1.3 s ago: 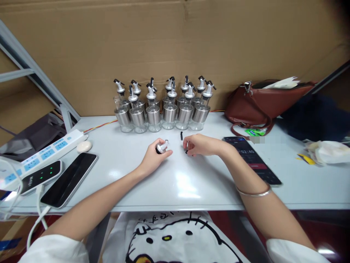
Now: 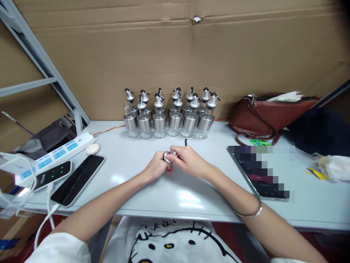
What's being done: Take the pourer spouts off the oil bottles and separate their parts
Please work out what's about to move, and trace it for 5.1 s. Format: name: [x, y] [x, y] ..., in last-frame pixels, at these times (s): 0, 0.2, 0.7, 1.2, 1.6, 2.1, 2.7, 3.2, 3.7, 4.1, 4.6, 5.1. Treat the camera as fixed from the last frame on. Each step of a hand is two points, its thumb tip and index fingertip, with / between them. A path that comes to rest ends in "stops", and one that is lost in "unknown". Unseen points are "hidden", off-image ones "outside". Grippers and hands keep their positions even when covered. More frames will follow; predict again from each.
silver pourer spout body: [167, 156] [167, 155] [166, 155] [166, 154] [166, 153] [172, 153] [180, 145] hidden [188, 74] hidden [195, 136] [149, 174]
black rubber stopper: hidden hidden hidden hidden hidden [167, 154] [175, 146] hidden [175, 73] [121, 58] [146, 138] [153, 145]
left hand: [169, 166]/[171, 169] [167, 165]/[168, 169] [165, 163]/[165, 170] [168, 158]/[165, 164] [170, 154]/[173, 161] [164, 155]/[170, 148] [178, 149]/[172, 151] [185, 68]/[175, 101] [173, 71]/[163, 101] [117, 53]/[125, 85] [143, 140]/[149, 138] [159, 147]/[156, 143]
right hand: [166, 156]/[173, 162] [167, 155]/[172, 161] [164, 158]/[169, 161] [166, 154]/[171, 160] [167, 147]/[172, 158] [168, 141]/[180, 154] [174, 136]/[186, 151] [200, 74]/[200, 111] [183, 94]/[184, 108] unknown

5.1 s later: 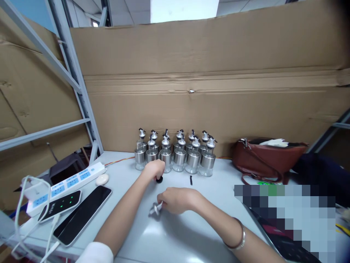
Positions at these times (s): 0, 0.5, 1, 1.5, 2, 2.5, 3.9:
silver pourer spout body: [156, 209] [159, 199] stops
glass oil bottle with steel sleeve: [152, 157] [152, 157] [152, 157] [153, 159] [172, 170] [177, 183] [184, 178]
silver pourer spout body: [151, 142] [151, 142] [151, 142] [151, 143] [173, 141] [181, 157] [196, 148]
black rubber stopper: hidden hidden hidden hidden [174, 149] [181, 165] hidden
black spout lever: hidden hidden hidden hidden [172, 135] [180, 152] [196, 139]
small black spout cap: hidden hidden hidden hidden [175, 132] [185, 150] hidden
left hand: [165, 181]/[162, 177] [165, 178]/[166, 170] [150, 143]/[150, 132] [152, 147]/[150, 146] [174, 149]/[178, 142] [180, 164]/[188, 159] [192, 146]/[196, 151]
right hand: [167, 206]/[163, 210] [167, 201]/[164, 194] [180, 176]/[178, 172] [185, 165]/[184, 163] [179, 150]/[177, 144] [184, 162]/[186, 165] [198, 139]/[184, 142]

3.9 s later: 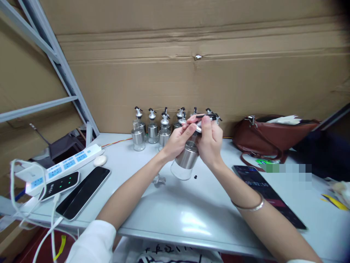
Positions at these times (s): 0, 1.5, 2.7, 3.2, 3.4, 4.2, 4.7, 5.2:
glass oil bottle with steel sleeve: [186, 159] [152, 139] stops
silver pourer spout body: [200, 126] [203, 128] [179, 170] [180, 175] [179, 178] [181, 181] [183, 180] [188, 189]
black rubber stopper: hidden [200, 133] hidden [176, 179] [176, 180] [177, 183] [177, 183] [182, 194]
black spout lever: [201, 116] hidden hidden hidden hidden hidden hidden [194, 156]
left hand: [195, 124]/[199, 130] [153, 121]/[154, 117] [190, 175]/[180, 171] [193, 184]/[187, 180] [191, 186]/[185, 185] [194, 189]/[183, 186] [196, 190]/[183, 184] [199, 203]/[186, 194]
right hand: [204, 114]/[186, 120] [202, 109]/[203, 126] [180, 163]/[176, 168] [174, 170]/[182, 171] [173, 169]/[179, 171] [177, 168]/[183, 175] [184, 161]/[185, 173] [198, 152]/[198, 156]

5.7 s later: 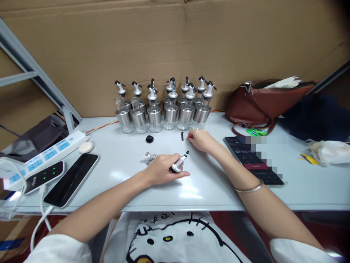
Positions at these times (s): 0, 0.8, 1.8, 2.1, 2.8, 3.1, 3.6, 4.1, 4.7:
silver pourer spout body: [179, 164] [178, 163] [171, 151] [172, 150] stops
black rubber stopper: [173, 169] [172, 168] [168, 156] [169, 156] [168, 155] [165, 152] stops
small black spout cap: [185, 156] [185, 154] hidden hidden hidden [181, 131] [184, 143] [187, 152] [186, 152]
left hand: [190, 175]/[179, 168] [190, 175]/[179, 167] [182, 155]/[174, 156] [182, 155]/[173, 155] [180, 152]/[172, 153] [175, 148]/[172, 153] stops
right hand: [191, 139]/[188, 141] [187, 138]/[183, 138] [172, 140]/[178, 149] [172, 137]/[183, 147] [172, 134]/[182, 146] [179, 127]/[184, 137] [189, 141]/[189, 142] [191, 154]/[188, 152] [188, 151]/[186, 151]

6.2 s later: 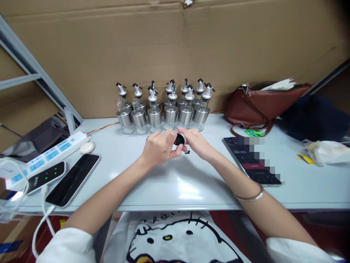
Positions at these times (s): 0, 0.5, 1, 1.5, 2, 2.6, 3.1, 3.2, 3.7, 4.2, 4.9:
silver pourer spout body: [182, 139] [179, 140] [170, 139] [171, 136] [172, 135] [173, 135] [173, 136] [173, 136] [176, 139] [181, 143] [167, 134]
black rubber stopper: [178, 140] [174, 141] [165, 137] [166, 136] [167, 137] [169, 134] [169, 135] [169, 135] [172, 139] [177, 143] [162, 133]
left hand: [180, 146]/[174, 142] [178, 141]/[168, 146] [167, 130]/[160, 144] [168, 130]/[166, 146] [170, 129]/[169, 142] [173, 134]/[168, 138] [176, 139]/[166, 139] [175, 139]/[166, 138] [176, 143]/[170, 143] [175, 147]/[178, 150] [164, 131]/[160, 131]
right hand: [176, 126]/[185, 147] [179, 128]/[189, 145] [170, 142]/[170, 147] [175, 137]/[171, 134] [178, 134]/[171, 131] [177, 134]/[174, 132] [176, 136]/[174, 134] [175, 136]/[174, 136] [176, 135]/[182, 143] [176, 137]/[185, 148] [172, 135]/[171, 144]

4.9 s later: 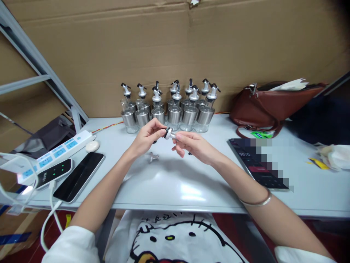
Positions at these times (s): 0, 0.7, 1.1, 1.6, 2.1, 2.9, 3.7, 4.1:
silver pourer spout body: [170, 134] [175, 134] [172, 138] [162, 159] [158, 160] [158, 161] [158, 161] [154, 162]
black rubber stopper: [166, 132] [149, 118] [146, 140] [149, 138] [150, 138] hidden [149, 137] [149, 137]
left hand: [168, 131]/[164, 131] [150, 117]/[146, 118] [147, 142]/[147, 139] [146, 140]/[153, 135] [153, 140]/[156, 137] [156, 132]/[152, 125] [159, 103]/[150, 91] [160, 103]/[157, 94]
right hand: [175, 135]/[175, 144] [179, 137]/[177, 138] [177, 139]/[173, 137] [172, 160]/[168, 157] [167, 166]/[160, 162] [165, 158]/[162, 153] [167, 167]/[163, 163] [165, 165]/[153, 160]

